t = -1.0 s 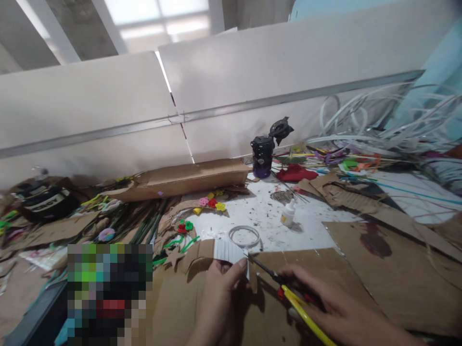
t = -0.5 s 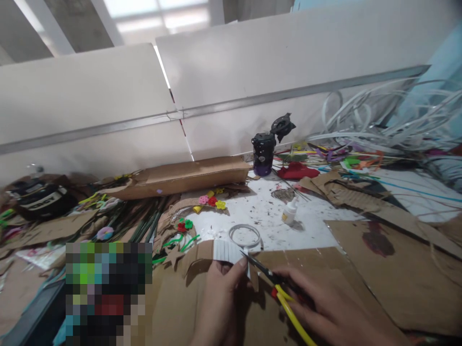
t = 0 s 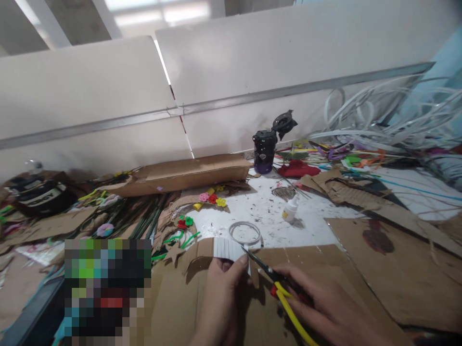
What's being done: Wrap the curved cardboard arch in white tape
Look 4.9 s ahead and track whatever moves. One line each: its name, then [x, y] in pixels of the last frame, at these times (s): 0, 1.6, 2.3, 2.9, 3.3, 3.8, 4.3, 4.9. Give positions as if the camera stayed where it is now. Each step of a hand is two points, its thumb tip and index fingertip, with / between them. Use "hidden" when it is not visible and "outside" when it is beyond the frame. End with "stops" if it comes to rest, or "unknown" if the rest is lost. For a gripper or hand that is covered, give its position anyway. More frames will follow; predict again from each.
curved cardboard arch partly wrapped in white: [219, 248] [213, 243] [234, 225] [214, 212] [219, 212] [228, 215] stops
scissors with yellow and red handles: [276, 284] [302, 298] stops
coil of white tape: [245, 234] [245, 234] [245, 235] [245, 236] [244, 238] [247, 246] stops
left hand: [249, 254]/[239, 254] [242, 273]/[231, 254] [247, 272]/[239, 262] [221, 250]/[215, 244] [226, 253]/[222, 246] [236, 257]/[235, 252] stops

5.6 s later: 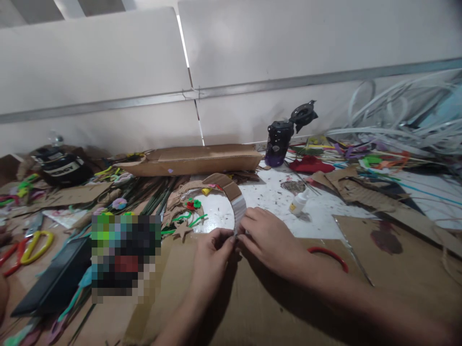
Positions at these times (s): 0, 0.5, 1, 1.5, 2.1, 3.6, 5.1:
curved cardboard arch partly wrapped in white: [237, 201] [229, 197] [229, 195] [230, 196] [232, 197] [234, 199] [245, 205]
left hand: [238, 236]/[239, 239] [229, 233]/[232, 235] [224, 232]/[228, 232] [226, 232]/[228, 234] [229, 233]/[230, 235] [233, 235]/[231, 237] [239, 239]/[235, 243]
right hand: [241, 232]/[243, 235] [249, 226]/[243, 225] [245, 231]/[245, 235] [245, 224]/[251, 232] [247, 220]/[253, 230] [248, 219]/[253, 228] [243, 235]/[235, 227]

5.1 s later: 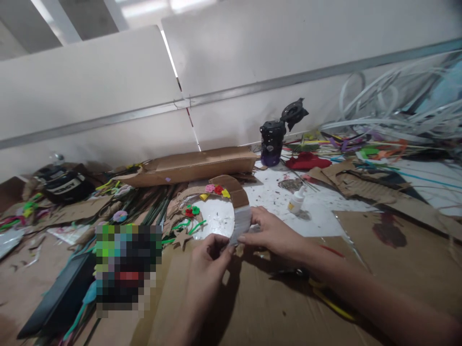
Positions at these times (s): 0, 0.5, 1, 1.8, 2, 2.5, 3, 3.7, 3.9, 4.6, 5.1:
curved cardboard arch partly wrapped in white: [241, 209] [239, 207] [241, 203] [231, 201] [234, 202] [234, 203] [234, 203] [234, 203] [234, 203] [235, 205] [239, 205]
left hand: [236, 244]/[234, 248] [238, 245]/[235, 248] [234, 240]/[229, 238] [230, 241]/[227, 237] [231, 241]/[229, 237] [234, 242]/[232, 240] [238, 244]/[230, 239] [238, 243]/[231, 235] [237, 241]/[231, 235] [237, 242]/[233, 236] [238, 245]/[235, 238]
right hand: [242, 239]/[233, 232] [243, 238]/[237, 239] [243, 238]/[240, 237] [243, 241]/[249, 245] [244, 239]/[249, 243] [243, 243]/[251, 240] [243, 243]/[251, 240] [246, 244]/[250, 239] [246, 245]/[251, 241] [251, 243]/[255, 243] [250, 243]/[255, 246]

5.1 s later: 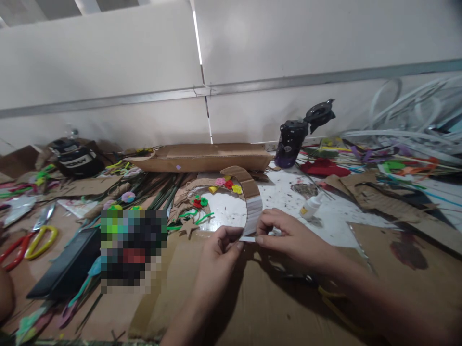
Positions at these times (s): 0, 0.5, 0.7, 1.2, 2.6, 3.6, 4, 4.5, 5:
right hand: [261, 241]/[267, 244] [262, 239]/[266, 242] [262, 240]/[267, 243] [260, 238]/[266, 242] [260, 239]/[265, 242] [261, 240]/[267, 243] [260, 240]/[265, 243] [263, 237]/[262, 242] [261, 230]/[262, 236]

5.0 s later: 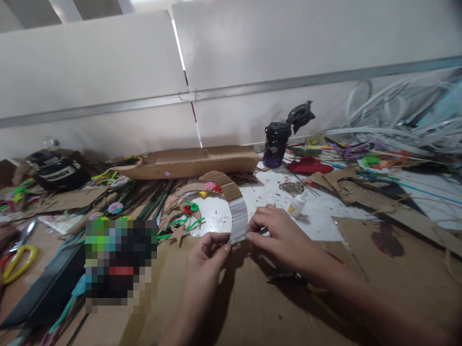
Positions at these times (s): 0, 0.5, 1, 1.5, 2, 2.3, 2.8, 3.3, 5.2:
curved cardboard arch partly wrapped in white: [238, 205] [238, 205] [239, 205] [244, 208] [241, 210] [233, 212] [235, 214] [235, 217] [215, 226]
coil of white tape: [262, 231] [262, 231] [261, 228] [260, 232] [257, 230] [255, 229] [259, 233] [257, 230] [251, 224]
left hand: [236, 243]/[230, 240] [236, 244]/[229, 241] [237, 244]/[230, 240] [242, 244]/[237, 240] [242, 242]/[240, 251] [245, 246]/[238, 244] [248, 247]/[239, 247] [249, 252]/[241, 248] [242, 244]/[228, 246]
right hand: [250, 233]/[251, 239] [250, 233]/[252, 238] [248, 238]/[244, 233] [247, 245]/[242, 242] [245, 242]/[244, 247] [248, 236]/[246, 243] [255, 244]/[252, 248] [255, 245]/[254, 251] unknown

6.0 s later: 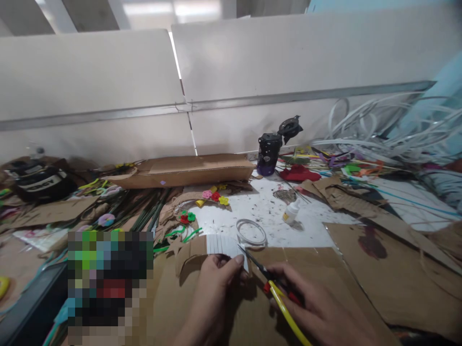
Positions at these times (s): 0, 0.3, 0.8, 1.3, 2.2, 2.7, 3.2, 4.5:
curved cardboard arch partly wrapped in white: [212, 244] [212, 244] [211, 245] [212, 245] [213, 245] [213, 244] hidden [200, 232]
scissors with yellow and red handles: [270, 282] [269, 281] [268, 283] [270, 282] [268, 282] [268, 281] [268, 282] [302, 302]
right hand: [270, 290]/[258, 279] [271, 291]/[259, 283] [270, 291]/[260, 283] [267, 294]/[258, 283] [268, 292]/[257, 284] [266, 300]/[257, 280] [270, 293]/[260, 284] [318, 311]/[291, 297]

